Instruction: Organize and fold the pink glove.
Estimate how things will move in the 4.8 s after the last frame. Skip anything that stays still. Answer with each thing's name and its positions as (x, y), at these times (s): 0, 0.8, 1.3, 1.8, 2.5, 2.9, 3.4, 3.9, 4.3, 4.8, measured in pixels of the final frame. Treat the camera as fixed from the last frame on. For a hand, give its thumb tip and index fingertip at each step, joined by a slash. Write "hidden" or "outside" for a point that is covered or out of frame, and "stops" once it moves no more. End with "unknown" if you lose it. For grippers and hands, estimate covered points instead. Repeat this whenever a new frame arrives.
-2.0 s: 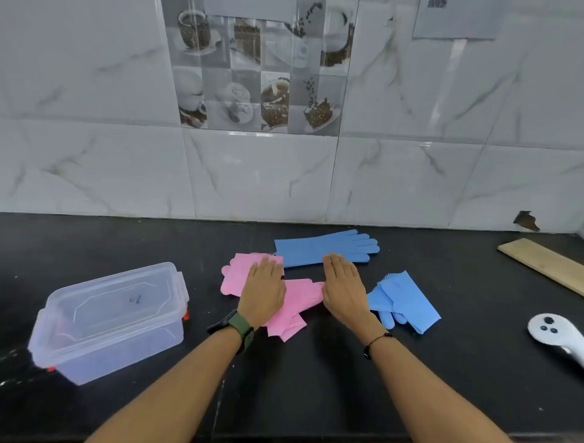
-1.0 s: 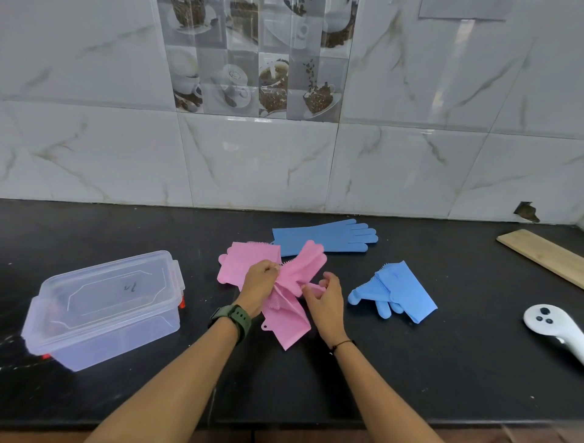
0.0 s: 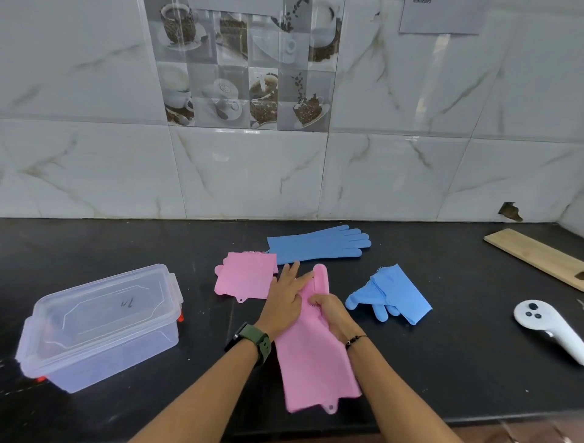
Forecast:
pink rubber glove: (313, 345) (312, 335) (313, 343) (300, 325) stops
pink rubber glove: (246, 275) (246, 275) (246, 275) (246, 275) (246, 269) (239, 279) (233, 284) (230, 272) (279, 271) (303, 299)
left hand: (295, 290)/(309, 268) (313, 305)/(305, 286) (316, 320)/(304, 292) (269, 296)/(270, 284) (227, 270)/(223, 271) (257, 254)/(249, 238) (229, 258)/(236, 261) (231, 252)/(241, 239) (269, 256)/(272, 237) (284, 295)/(289, 284)
right hand: (309, 308)/(303, 304) (326, 286)/(332, 286) (310, 298)/(314, 284) (295, 284)/(292, 278) (262, 267)/(260, 259) (250, 277)/(243, 267) (254, 269)/(246, 274) (266, 256)/(249, 267) (292, 261)/(298, 243) (320, 293)/(320, 286)

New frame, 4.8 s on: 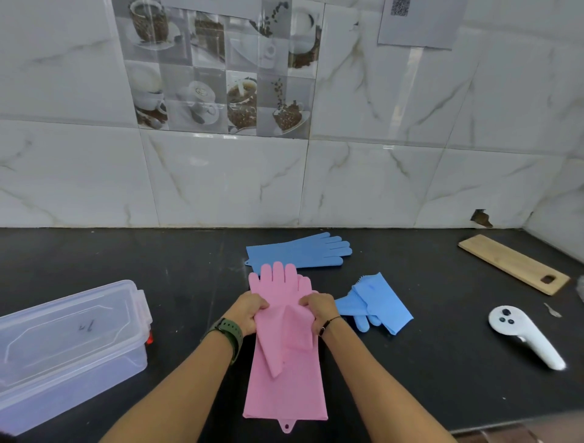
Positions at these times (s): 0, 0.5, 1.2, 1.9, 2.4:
pink rubber glove: (287, 388) (287, 388) (287, 388) (287, 388) (285, 410)
pink rubber glove: (284, 315) (283, 318) (283, 323) (286, 341) (286, 344)
left hand: (264, 309)/(269, 296) (265, 316)/(273, 305) (273, 317)/(274, 315) (275, 341)/(273, 324) (261, 356)/(262, 332)
right hand: (301, 306)/(301, 298) (303, 313)/(305, 305) (295, 311)/(298, 311) (307, 350)/(313, 329) (316, 360)/(317, 339)

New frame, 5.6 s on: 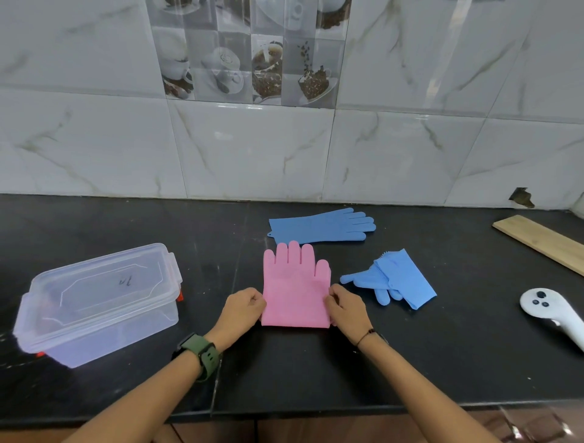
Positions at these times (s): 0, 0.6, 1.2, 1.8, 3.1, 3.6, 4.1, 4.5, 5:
left hand: (259, 301)/(260, 310) (261, 288)/(263, 278) (251, 311)/(276, 291) (262, 293)/(276, 290) (271, 314)/(274, 305) (270, 277)/(264, 294) (271, 267)/(265, 280) (285, 289)/(294, 272) (284, 280)/(279, 265)
right hand: (327, 294)/(330, 304) (326, 292)/(327, 281) (331, 312)/(312, 291) (328, 307)/(310, 283) (327, 309)/(327, 328) (319, 283)/(326, 292) (320, 274)/(329, 271) (307, 283)/(311, 263) (308, 281)/(317, 265)

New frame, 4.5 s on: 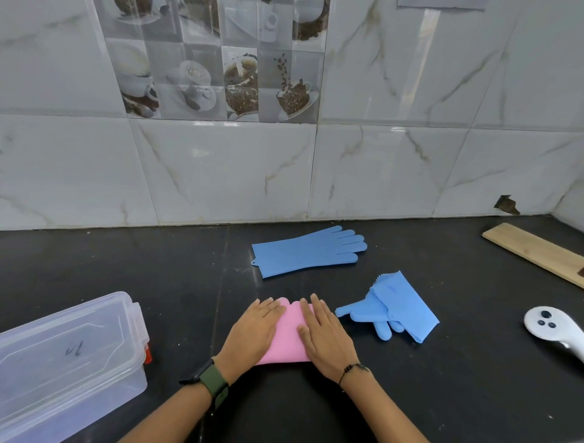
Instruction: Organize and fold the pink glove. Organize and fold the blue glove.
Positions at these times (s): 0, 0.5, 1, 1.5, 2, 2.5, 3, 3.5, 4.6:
pink rubber glove: (287, 336) (287, 336) (283, 347) (218, 349) (210, 351) (203, 365) (204, 358) (198, 355) (198, 355)
pink rubber glove: (287, 334) (287, 334) (283, 345) (218, 349) (210, 351) (203, 365) (204, 358) (198, 355) (198, 355)
left hand: (274, 329)/(284, 308) (273, 320)/(265, 301) (265, 343)/(259, 329) (194, 363)/(180, 352) (200, 368)/(166, 367) (211, 366)/(189, 371) (212, 361)/(178, 339) (311, 309)/(294, 280) (327, 264)/(324, 243)
right hand: (299, 322)/(302, 297) (300, 319)/(308, 298) (291, 332)/(290, 313) (216, 329)/(202, 309) (206, 326)/(188, 313) (183, 332)/(177, 312) (188, 324)/(179, 302) (309, 291)/(310, 276) (332, 241)/(331, 244)

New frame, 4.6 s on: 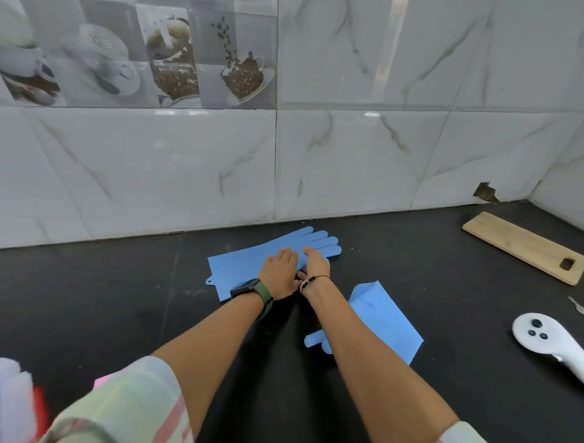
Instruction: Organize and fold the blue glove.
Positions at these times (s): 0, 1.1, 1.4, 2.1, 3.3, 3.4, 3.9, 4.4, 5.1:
blue rubber glove: (269, 258) (278, 380) outside outside outside stops
blue rubber glove: (379, 322) (379, 322) (379, 322) (379, 322) (358, 321) (366, 318) (387, 349) (385, 368) (258, 331)
left hand: (296, 278)/(292, 251) (262, 293)/(275, 270) (218, 377)/(217, 374) (252, 405)/(240, 368) (375, 373)/(382, 390) (387, 365)/(406, 403) (396, 340)/(414, 349) (377, 379)/(384, 371) (234, 318)/(245, 306)
right hand: (300, 251)/(299, 255) (280, 293)/(299, 268) (276, 341)/(303, 304) (282, 362)/(274, 347) (414, 332)/(410, 335) (412, 325)/(409, 332) (443, 425)/(468, 432) outside (274, 355)/(268, 328)

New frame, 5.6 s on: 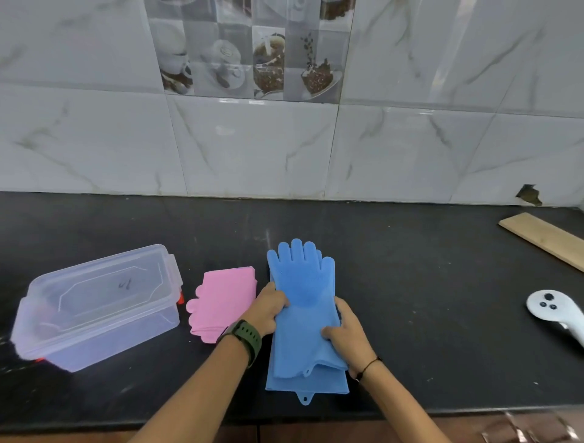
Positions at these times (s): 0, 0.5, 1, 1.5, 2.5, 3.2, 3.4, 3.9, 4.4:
blue rubber glove: (305, 311) (309, 310) (308, 320) (323, 276) (305, 317) (309, 319) (310, 322) (305, 320) (304, 322)
left hand: (286, 307)/(294, 290) (297, 283)/(285, 277) (308, 286)/(315, 284) (340, 285)/(350, 260) (282, 338)/(292, 309) (280, 341)/(294, 315) (284, 339)/(287, 308) (267, 338)/(274, 316) (249, 387)/(269, 372)
right hand: (322, 330)/(318, 302) (321, 292)/(306, 287) (327, 264)/(316, 274) (347, 242)/(336, 235) (312, 257)/(324, 258) (324, 257)/(329, 258) (324, 258)/(330, 257) (328, 333)/(332, 305) (337, 362)/(332, 355)

